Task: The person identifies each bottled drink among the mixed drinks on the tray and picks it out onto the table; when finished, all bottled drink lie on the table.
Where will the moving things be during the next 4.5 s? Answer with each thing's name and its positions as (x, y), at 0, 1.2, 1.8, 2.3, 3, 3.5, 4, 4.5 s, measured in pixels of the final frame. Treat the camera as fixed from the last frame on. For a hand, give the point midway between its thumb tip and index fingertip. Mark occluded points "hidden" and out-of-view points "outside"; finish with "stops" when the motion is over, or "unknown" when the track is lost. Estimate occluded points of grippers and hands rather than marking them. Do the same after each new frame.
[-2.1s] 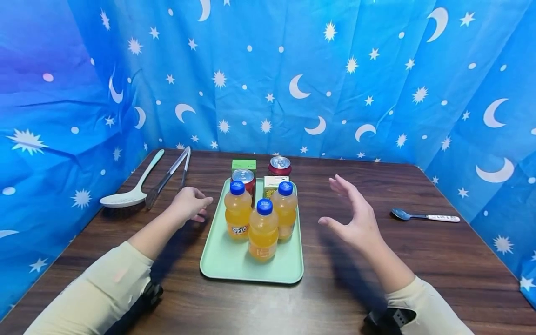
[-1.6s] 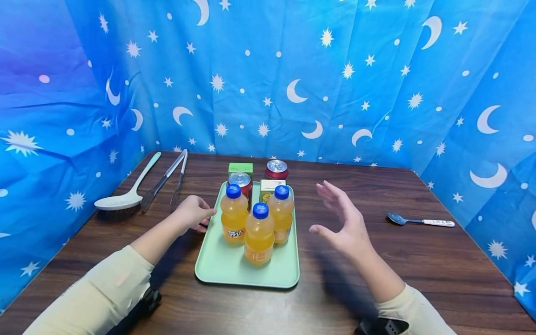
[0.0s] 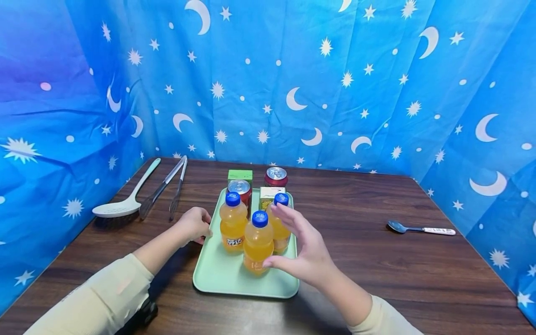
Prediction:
orange soda bottle with blue cap: (258, 244) (258, 245) (256, 247) (256, 246) (258, 245) (260, 244) (269, 246) (277, 249)
right hand: (275, 232) (258, 233) (257, 233) (256, 235) (259, 234) (263, 232) (272, 234) (280, 236)

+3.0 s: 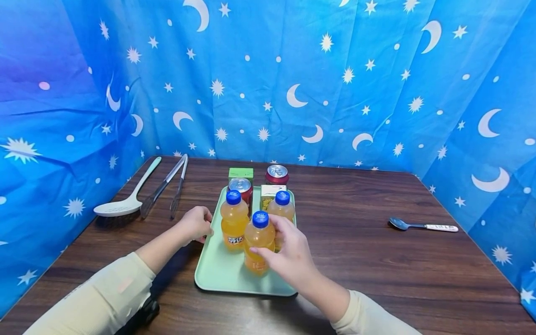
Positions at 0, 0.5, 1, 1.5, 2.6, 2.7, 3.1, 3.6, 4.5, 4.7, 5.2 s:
orange soda bottle with blue cap: (259, 244) (261, 243) (270, 245) (278, 247) (295, 250) (298, 249) (308, 245) (315, 238) (320, 223) (320, 220) (321, 214)
right hand: (260, 233) (264, 231) (273, 233) (281, 235) (301, 239) (304, 238) (314, 234) (321, 226) (327, 211) (327, 208) (327, 201)

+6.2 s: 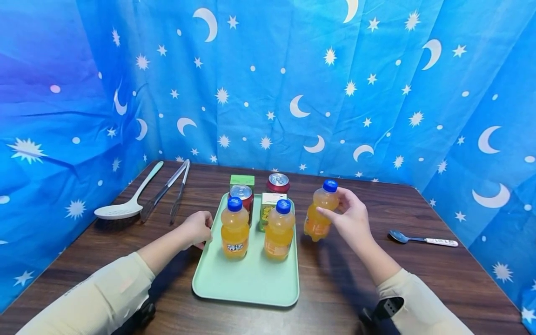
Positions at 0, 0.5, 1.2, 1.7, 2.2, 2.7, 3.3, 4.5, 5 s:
orange soda bottle with blue cap: (322, 212) (323, 206) (325, 200) (327, 199) stops
right hand: (328, 199) (329, 195) (331, 188) (332, 187) (336, 188) (335, 189) (336, 189) (342, 193) (346, 199)

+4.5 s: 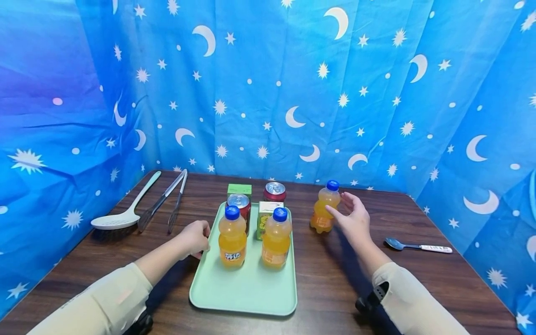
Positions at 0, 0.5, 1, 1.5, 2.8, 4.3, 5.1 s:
right hand: (337, 200) (341, 205) (345, 208) (344, 211) (333, 217) (311, 224) (303, 227)

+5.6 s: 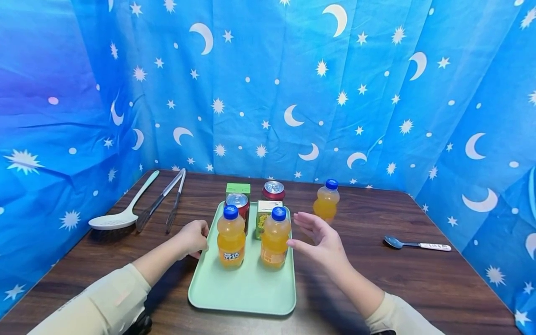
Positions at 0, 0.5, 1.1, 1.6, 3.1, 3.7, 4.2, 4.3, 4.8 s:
right hand: (296, 228) (292, 228) (287, 229) (284, 227) (280, 227) (281, 227) (284, 226) (285, 227) (290, 229)

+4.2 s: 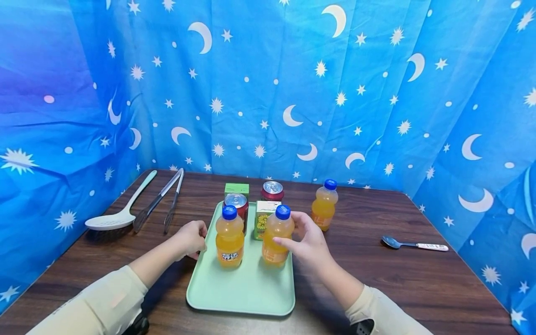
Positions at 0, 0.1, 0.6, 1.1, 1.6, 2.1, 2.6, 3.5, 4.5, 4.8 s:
orange soda bottle with blue cap: (277, 236) (278, 237) (283, 239) (289, 241) (298, 242) (313, 244) (324, 239) (332, 238) stops
right hand: (283, 226) (284, 227) (289, 229) (295, 231) (305, 232) (321, 232) (332, 227) (340, 226) stops

